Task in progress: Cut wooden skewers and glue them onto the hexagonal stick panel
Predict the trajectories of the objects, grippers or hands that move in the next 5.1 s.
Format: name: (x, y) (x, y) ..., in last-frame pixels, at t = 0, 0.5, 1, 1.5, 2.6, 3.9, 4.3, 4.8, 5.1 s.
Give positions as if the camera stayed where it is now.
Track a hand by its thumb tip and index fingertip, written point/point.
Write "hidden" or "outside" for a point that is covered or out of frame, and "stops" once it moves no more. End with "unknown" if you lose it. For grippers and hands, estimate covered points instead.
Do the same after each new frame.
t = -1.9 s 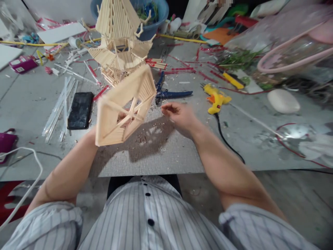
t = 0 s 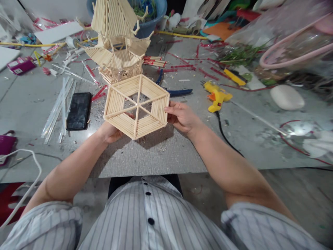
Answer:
hexagonal stick panel: (138, 106) (143, 97) (142, 99) (141, 100) (141, 102) (150, 119) (148, 120) (147, 123) (141, 130)
left hand: (131, 115)/(131, 116) (111, 99)/(127, 109) (128, 115)/(128, 113) (127, 114)/(126, 113) (127, 113)/(126, 112) (132, 124)/(137, 117) (125, 123)/(136, 112) (112, 118)/(125, 108) (111, 95)/(110, 80)
right hand: (162, 109)/(157, 108) (165, 104)/(162, 101) (163, 106)/(162, 103) (162, 108)/(162, 104) (161, 109)/(160, 105) (174, 105)/(169, 102) (169, 109)/(166, 106) (167, 111)/(163, 108) (172, 108)/(167, 104)

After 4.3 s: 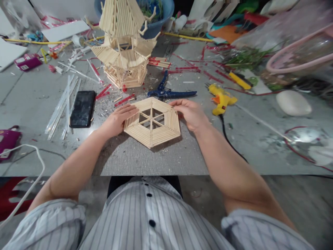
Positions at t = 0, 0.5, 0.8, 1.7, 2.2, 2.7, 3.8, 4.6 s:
hexagonal stick panel: (151, 119) (150, 123) (144, 129) stops
wooden stick pagoda model: (125, 46) (125, 46) (125, 46) (123, 38) (123, 26) (113, 34) hidden (118, 40)
left hand: (128, 122)/(139, 112) (115, 117)/(129, 107) (115, 93)/(115, 79) (121, 84)/(118, 79) (114, 65)/(109, 62) (100, 54)/(93, 47) unknown
right hand: (173, 109)/(170, 106) (170, 112)/(167, 109) (176, 109)/(171, 104) (164, 114)/(161, 115) stops

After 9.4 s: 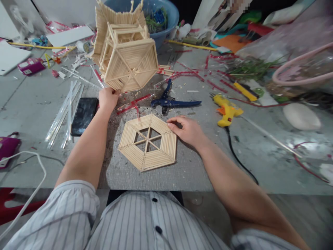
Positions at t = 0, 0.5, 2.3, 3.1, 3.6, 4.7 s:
wooden stick pagoda model: (126, 49) (126, 49) (126, 49) (126, 49) (126, 49) (123, 56)
left hand: (119, 92)/(118, 94) (119, 91)/(118, 94) (114, 95)/(117, 92) (100, 76)/(107, 79) (96, 70)/(102, 74) (111, 70)/(115, 77)

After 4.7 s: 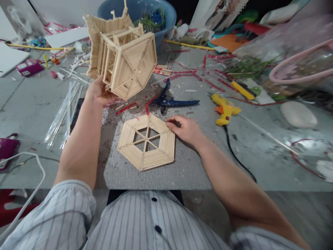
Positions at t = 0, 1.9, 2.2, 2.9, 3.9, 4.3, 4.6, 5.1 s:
hexagonal stick panel: (146, 140) (142, 144) (141, 143) (141, 141) (140, 128) (141, 127) (142, 127) (144, 127)
wooden stick pagoda model: (121, 57) (127, 61) stops
left hand: (109, 70)/(113, 78) (113, 86)/(112, 89) (112, 84)/(109, 84) (157, 171)/(153, 158) (112, 106)/(130, 111) (116, 107)/(131, 111) (117, 108)/(131, 110) (118, 108)/(133, 110)
right hand: (167, 124)/(164, 123) (162, 129)/(162, 123) (164, 126)/(162, 124) (163, 127)/(160, 126) (171, 123)/(166, 123) (170, 123)/(168, 120) (170, 122)/(168, 120) (171, 120)/(170, 119)

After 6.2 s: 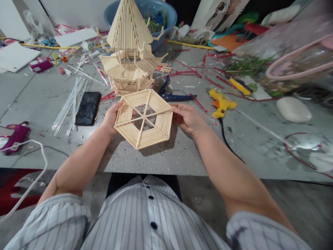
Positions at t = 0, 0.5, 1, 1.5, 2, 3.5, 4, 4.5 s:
left hand: (123, 102)/(134, 104) (123, 102)/(135, 103) (124, 103)/(135, 105) (124, 103)/(136, 104) (126, 104)/(136, 103) (122, 101)/(133, 100) (109, 99)/(128, 98) (116, 107)/(129, 112)
right hand: (168, 108)/(167, 109) (168, 107)/(168, 108) (168, 108)/(168, 108) (168, 108)/(168, 109) (168, 110)/(168, 108) (167, 109)/(166, 108) (164, 115)/(165, 110) (167, 113)/(167, 108)

